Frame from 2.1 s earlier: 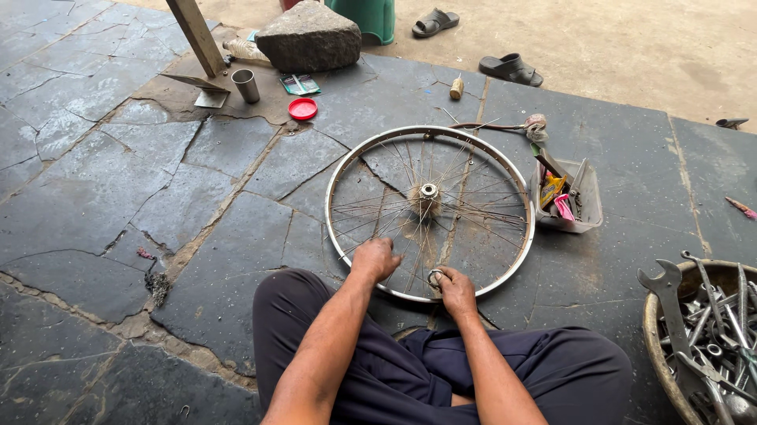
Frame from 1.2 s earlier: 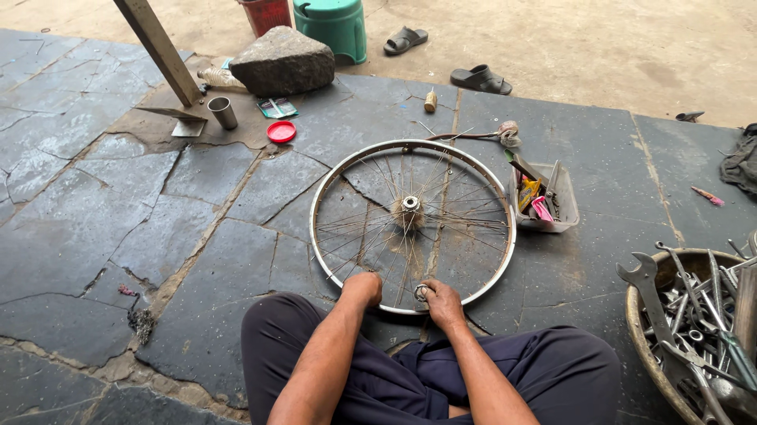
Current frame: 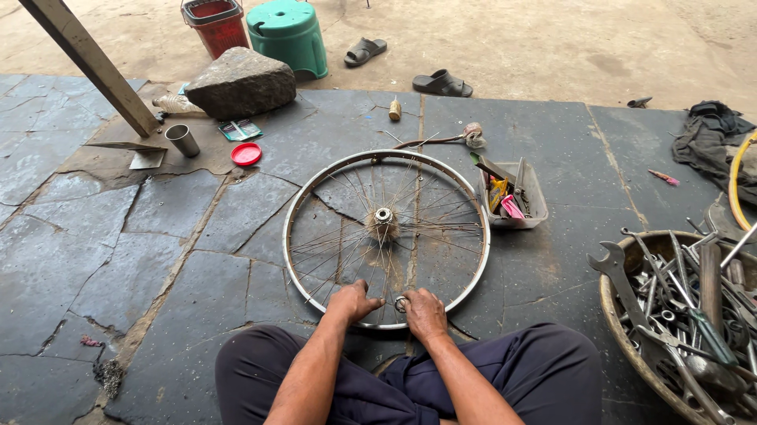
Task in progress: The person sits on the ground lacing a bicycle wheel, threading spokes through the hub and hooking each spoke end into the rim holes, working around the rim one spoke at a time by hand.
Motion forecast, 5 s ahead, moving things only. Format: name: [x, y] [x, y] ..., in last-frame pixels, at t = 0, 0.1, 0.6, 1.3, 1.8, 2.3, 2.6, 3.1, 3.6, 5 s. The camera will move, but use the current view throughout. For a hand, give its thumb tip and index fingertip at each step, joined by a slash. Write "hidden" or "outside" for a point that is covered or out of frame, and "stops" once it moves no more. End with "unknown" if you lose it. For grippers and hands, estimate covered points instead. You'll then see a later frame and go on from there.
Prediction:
left hand: [383, 302]/[363, 290] [384, 301]/[364, 288] [387, 292]/[373, 298] [383, 286]/[367, 287] [381, 290]/[365, 299] [380, 291]/[366, 301] [381, 293]/[365, 303] [379, 291]/[366, 299] [378, 291]/[366, 300] [379, 297]/[364, 307]

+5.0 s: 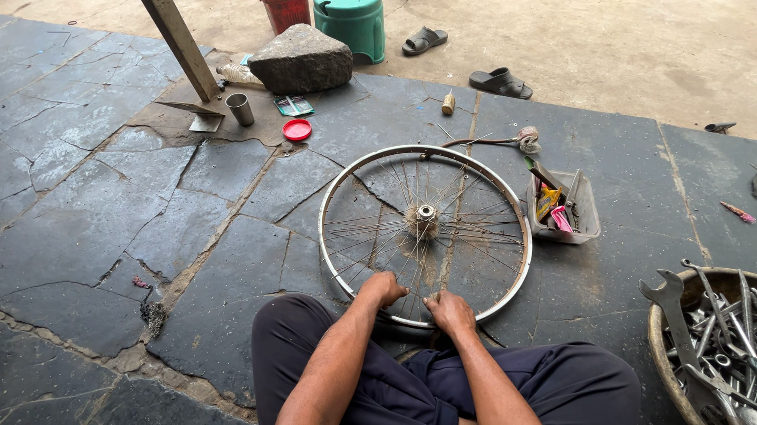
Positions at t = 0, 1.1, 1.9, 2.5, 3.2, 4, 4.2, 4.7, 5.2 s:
round metal spoke key: [431, 299] [433, 301] [437, 307] [439, 308] [460, 309] [447, 318] [441, 315] [436, 310] [434, 312]
left hand: [410, 290]/[393, 297] [410, 291]/[393, 296] [426, 294]/[400, 256] [428, 270]/[412, 277] [428, 256]/[430, 275] [422, 271]/[420, 272] stops
right hand: [424, 300]/[439, 305] [421, 300]/[428, 301] [432, 297]/[430, 294] [434, 299]/[430, 297] [455, 303]/[450, 302] [444, 312]/[439, 316] [441, 308]/[434, 312] [434, 311]/[430, 313] [431, 313]/[427, 316]

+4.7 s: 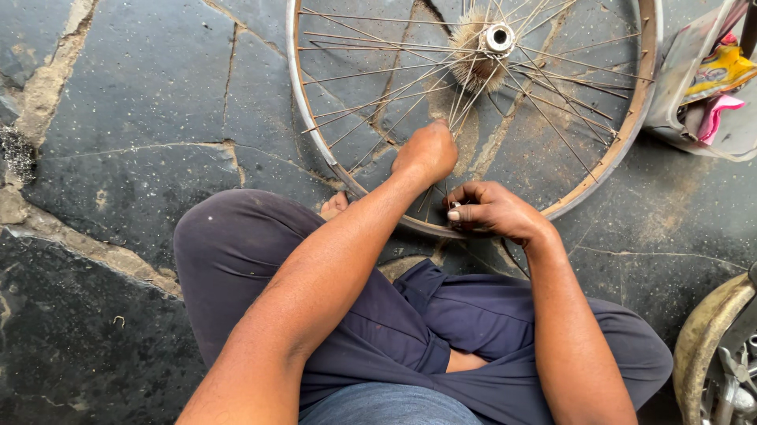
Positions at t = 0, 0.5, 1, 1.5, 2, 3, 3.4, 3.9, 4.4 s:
spoked bicycle wheel: [483, 57] [481, 59] [482, 56] [469, 62] [474, 67] [462, 49] [438, 54] [447, 45] [458, 42]
left hand: [444, 142]/[443, 131] [445, 143]/[445, 136] [444, 145]/[445, 139] [452, 147]/[450, 143] [470, 142]/[463, 158] [469, 120]/[455, 134] [473, 132]/[466, 136] [474, 119]/[465, 128] [485, 109]/[474, 119]
right hand: [451, 214]/[444, 206] [447, 215]/[438, 210] [440, 217]/[451, 206] [447, 206]/[455, 204] [459, 204]/[460, 202] [464, 210]/[461, 223] [516, 195]/[502, 205] [459, 200]/[451, 212] [495, 195]/[484, 203]

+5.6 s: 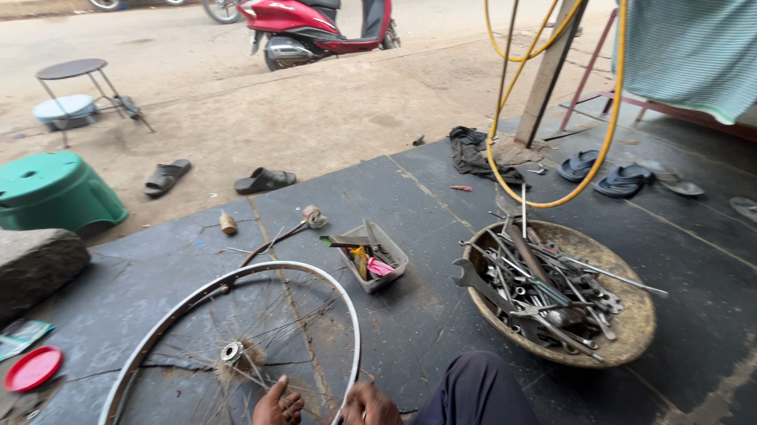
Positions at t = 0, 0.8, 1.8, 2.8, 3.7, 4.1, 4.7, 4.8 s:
spoked bicycle wheel: [231, 373] [242, 372] [256, 401] [233, 410] stops
round metal spoke key: hidden hidden [382, 410] outside outside stops
left hand: [287, 367]/[289, 378] [264, 385]/[217, 377] outside [301, 424]/outside outside outside [241, 424]/outside outside
right hand: [346, 405]/[353, 389] [324, 405]/[328, 414] [379, 356]/[363, 381] [352, 409]/outside [347, 413]/outside [345, 415]/outside [342, 424]/outside [342, 424]/outside

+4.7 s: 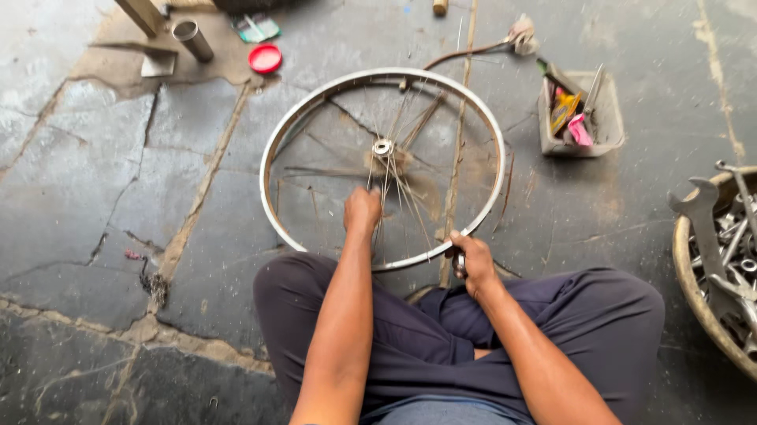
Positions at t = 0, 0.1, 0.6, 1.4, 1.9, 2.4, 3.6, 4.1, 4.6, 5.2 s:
left hand: [385, 180]/[368, 189] [395, 193]/[366, 192] [392, 190]/[367, 188] [440, 205]/[428, 187] [414, 198]/[392, 182] [388, 198]/[370, 196] [371, 207]/[362, 208] [384, 199]/[386, 203] [397, 198]/[390, 210] [391, 187]/[379, 181]

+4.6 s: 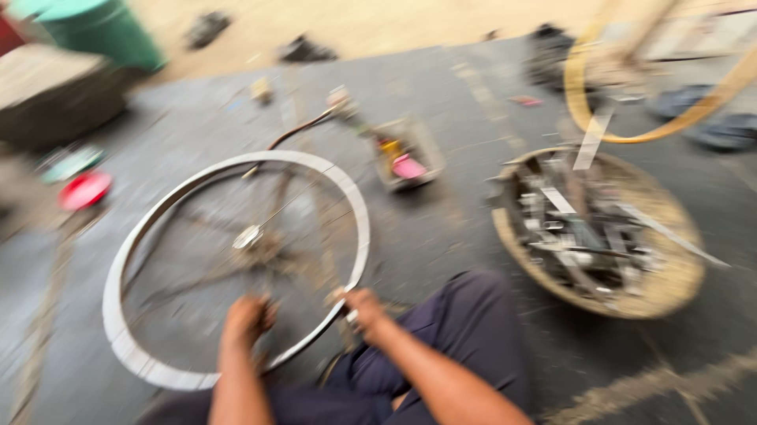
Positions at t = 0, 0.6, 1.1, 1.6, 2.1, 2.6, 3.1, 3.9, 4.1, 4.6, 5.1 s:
spoked bicycle wheel: [240, 259] [244, 252] [244, 251] [242, 251] [243, 257] [242, 258] [245, 257] [253, 250] stops
left hand: [272, 281]/[268, 296] [263, 272]/[250, 271] [315, 272]/[271, 254] [309, 265]/[269, 261] [317, 267]/[265, 258] [308, 263]/[260, 267] [295, 282]/[272, 280] [288, 286]/[279, 282] [296, 286]/[270, 277] [288, 282]/[277, 277] [280, 278]/[276, 277]

